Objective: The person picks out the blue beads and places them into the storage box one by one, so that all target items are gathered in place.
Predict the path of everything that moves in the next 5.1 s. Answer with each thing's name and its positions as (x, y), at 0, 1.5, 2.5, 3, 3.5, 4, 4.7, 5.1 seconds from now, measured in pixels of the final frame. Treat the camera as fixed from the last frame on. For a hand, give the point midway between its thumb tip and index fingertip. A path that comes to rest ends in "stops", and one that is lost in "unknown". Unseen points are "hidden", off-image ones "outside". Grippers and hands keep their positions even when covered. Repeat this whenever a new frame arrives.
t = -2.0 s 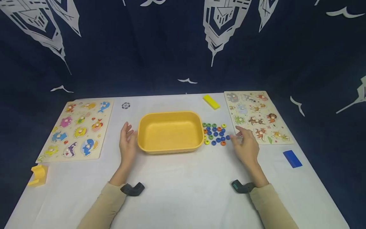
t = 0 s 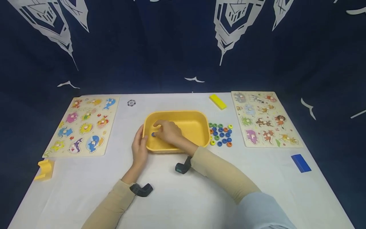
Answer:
blue bead: (229, 140) (229, 139) (164, 126) (157, 131) stops
right hand: (158, 129) (234, 139) (168, 125) (162, 131) (170, 124) (227, 130) (229, 140) (229, 136)

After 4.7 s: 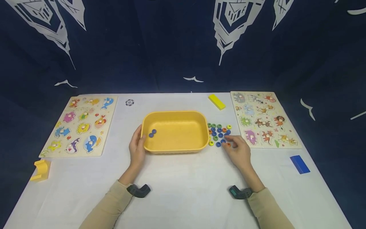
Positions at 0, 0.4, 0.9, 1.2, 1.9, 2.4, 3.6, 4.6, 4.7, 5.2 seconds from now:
blue bead: (223, 141) (226, 136) (177, 121) (160, 128) (156, 129) stops
blue bead: (218, 144) (218, 144) (218, 144) (218, 144) (218, 144) hidden (220, 135) (158, 134) stops
right hand: (228, 140) (228, 136) (181, 122) (165, 128) (164, 128) (212, 132) (220, 136) (161, 135) (160, 135) (169, 128)

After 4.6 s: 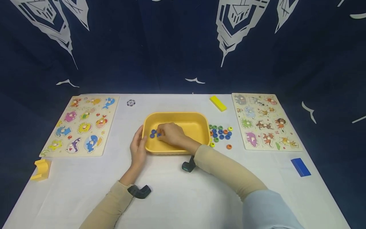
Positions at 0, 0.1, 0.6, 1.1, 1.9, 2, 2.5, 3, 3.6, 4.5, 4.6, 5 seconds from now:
blue bead: (228, 137) (228, 137) (228, 137) (228, 137) (228, 136) (227, 137) (209, 122) (168, 122) (161, 131) stops
right hand: (162, 136) (161, 135) (170, 129) (225, 129) (231, 136) (231, 136) (213, 122) (172, 122) (167, 130) (227, 129) (229, 131) (226, 135)

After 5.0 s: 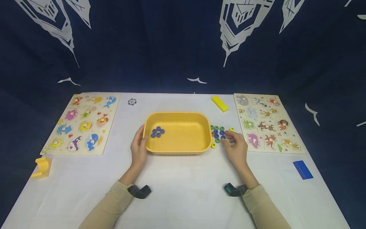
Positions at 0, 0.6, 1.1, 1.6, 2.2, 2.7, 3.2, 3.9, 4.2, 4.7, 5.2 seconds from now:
blue bead: (223, 137) (225, 132) (183, 125) (164, 132) stops
blue bead: (235, 136) (235, 136) (235, 136) (235, 136) (235, 136) (236, 136) (236, 136) (236, 133) (216, 124) (173, 125) (166, 129)
right hand: (228, 136) (228, 132) (187, 125) (169, 133) (181, 125) (235, 129) (243, 133) (239, 133) (219, 125) (177, 126) (170, 129)

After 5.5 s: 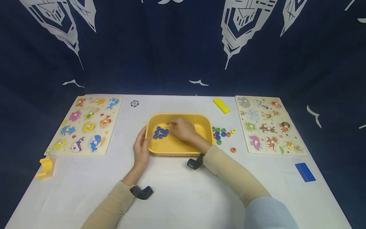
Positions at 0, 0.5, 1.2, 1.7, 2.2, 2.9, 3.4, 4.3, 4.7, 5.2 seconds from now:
blue bead: hidden hidden (219, 138) (219, 137) (211, 122) (172, 130) stops
blue bead: (224, 134) (224, 134) (224, 134) (224, 134) (224, 134) (224, 134) (224, 134) (224, 134) (224, 134) (198, 125)
right hand: (173, 127) (204, 122) (224, 134) (222, 138) (215, 123) (176, 130) (183, 125) (228, 132) (228, 133) (202, 126)

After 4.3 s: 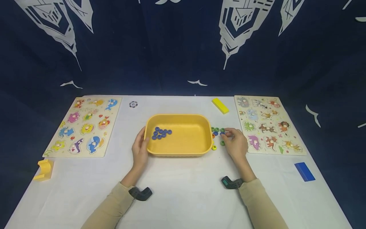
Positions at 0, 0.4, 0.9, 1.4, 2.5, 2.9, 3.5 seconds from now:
blue bead: (223, 134) (223, 134) (197, 126) (172, 134) (168, 136) stops
right hand: (227, 132) (227, 133) (201, 126) (176, 134) (221, 125) (221, 132) (221, 130)

